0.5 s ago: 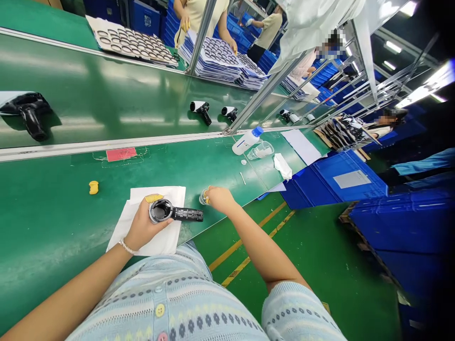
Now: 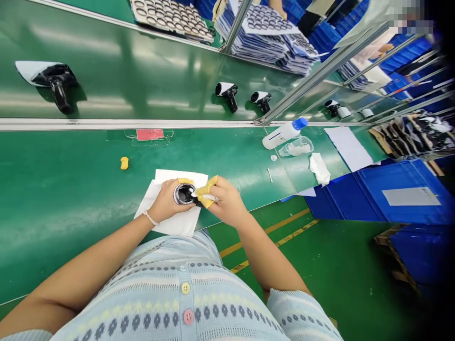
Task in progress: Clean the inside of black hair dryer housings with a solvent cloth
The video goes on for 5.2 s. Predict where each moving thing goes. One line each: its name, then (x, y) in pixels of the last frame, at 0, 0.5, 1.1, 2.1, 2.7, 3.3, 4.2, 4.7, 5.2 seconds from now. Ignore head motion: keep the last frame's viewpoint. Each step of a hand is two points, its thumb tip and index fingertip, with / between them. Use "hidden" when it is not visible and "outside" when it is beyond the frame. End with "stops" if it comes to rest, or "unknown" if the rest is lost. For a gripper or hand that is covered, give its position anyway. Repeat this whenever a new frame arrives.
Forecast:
white rolled cleaning cloth: (203, 196) (193, 199) (188, 194) (200, 189) (203, 197) (202, 197) (202, 198) (206, 202) (197, 204)
right hand: (203, 195)/(198, 194) (188, 199)/(185, 200) (188, 192)/(187, 194) (196, 186)/(193, 186) (204, 193)/(201, 194) (195, 189)/(193, 191) (205, 198)/(205, 203) (199, 203)/(206, 206) (195, 204)/(200, 205)

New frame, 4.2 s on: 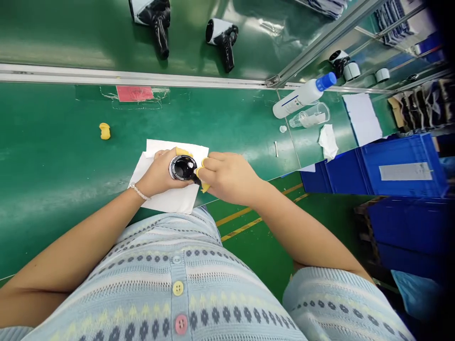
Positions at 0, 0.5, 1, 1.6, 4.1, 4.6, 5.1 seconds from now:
black hair dryer housing: (184, 169) (184, 169) (180, 170) (179, 168) (31, 98) (47, 133) (47, 133)
black hair dryer housing: (223, 39) (223, 39) (223, 39) (223, 39) (223, 39) (223, 39) outside
white rolled cleaning cloth: (200, 173) (204, 177) (194, 180) (191, 163) hidden hidden (207, 186)
left hand: (192, 180)/(188, 160) (193, 182)/(188, 161) (189, 180)/(187, 161) (186, 179)/(183, 161) (54, 108)/(62, 87) (105, 41)/outside (135, 18)/outside
right hand: (203, 174)/(204, 179) (197, 179)/(205, 182) (192, 180)/(198, 182) (189, 164)/(189, 167) unknown

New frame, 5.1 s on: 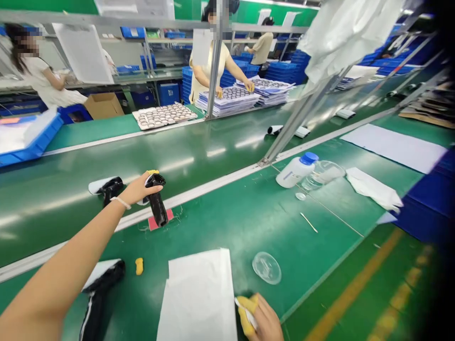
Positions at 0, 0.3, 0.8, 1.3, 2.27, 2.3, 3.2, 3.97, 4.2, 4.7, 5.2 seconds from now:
black hair dryer housing: (155, 194) (195, 318) (214, 320) (208, 317) (191, 312) (191, 313) (191, 316) (192, 318) stops
white rolled cleaning cloth: (247, 314) (272, 322) (260, 264) (267, 265) (210, 307) (210, 308) (211, 306) (223, 308) (216, 302) (224, 301) (224, 309)
left hand: (160, 186)/(156, 174) (187, 282)/(179, 252) (212, 307)/(194, 272) (214, 307)/(202, 274) (215, 311)/(206, 283) (214, 311)/(206, 283) (214, 307)/(205, 284) stops
right hand: (244, 312)/(235, 299) (270, 302)/(259, 301) (273, 271)/(267, 268) (273, 270)/(270, 270) (210, 303)/(212, 316) (210, 304)/(212, 317) (204, 306)/(206, 311) (221, 300)/(220, 306) (218, 301)/(215, 304) (222, 295)/(223, 302) (224, 302)/(229, 314)

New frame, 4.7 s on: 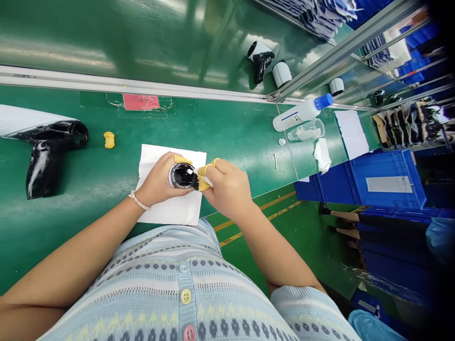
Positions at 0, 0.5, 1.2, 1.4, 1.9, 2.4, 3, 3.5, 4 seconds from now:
white rolled cleaning cloth: (205, 180) (206, 183) (201, 181) (196, 185) (187, 175) (188, 173) (187, 171) (192, 171) (182, 178)
right hand: (206, 176)/(203, 181) (208, 179)/(208, 188) (199, 188)/(200, 189) (192, 188)/(190, 187) (185, 175)/(181, 173) (185, 176)/(180, 173) (188, 172)/(182, 169) (191, 172)/(188, 169) (181, 179)/(176, 174)

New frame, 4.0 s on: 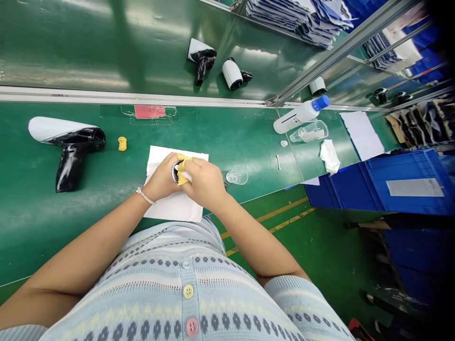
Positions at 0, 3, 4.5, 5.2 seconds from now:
black hair dryer housing: (178, 172) outside stops
black hair dryer housing: (202, 59) (138, 50) (174, 182) (196, 175)
white rolled cleaning cloth: (186, 175) hidden (215, 198) (234, 174)
left hand: (190, 178)/(187, 166) (144, 53)/(139, 39) (170, 156)/(169, 144) (200, 178)/(186, 156)

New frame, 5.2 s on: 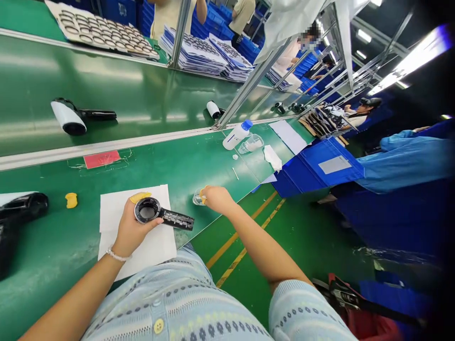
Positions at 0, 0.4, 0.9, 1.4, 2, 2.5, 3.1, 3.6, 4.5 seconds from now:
black hair dryer housing: (158, 213) (160, 210) (152, 229) (149, 259) (153, 219) (152, 220) (151, 219) (151, 218) (156, 218)
white rolled cleaning cloth: (200, 198) (200, 200) (206, 201) (207, 199) (176, 218) (160, 225) (153, 222) (153, 224) (174, 213)
left hand: (162, 215)/(147, 196) (162, 217)/(150, 195) (157, 237)/(149, 210) (153, 270)/(145, 235) (162, 224)/(158, 205) stops
right hand: (207, 199)/(204, 198) (207, 200)/(205, 200) (211, 201)/(208, 202) (214, 200)/(208, 200) (170, 219)/(166, 217) (152, 224)/(157, 230) (153, 219)/(156, 225) (153, 222)/(155, 229) (170, 209)/(168, 215)

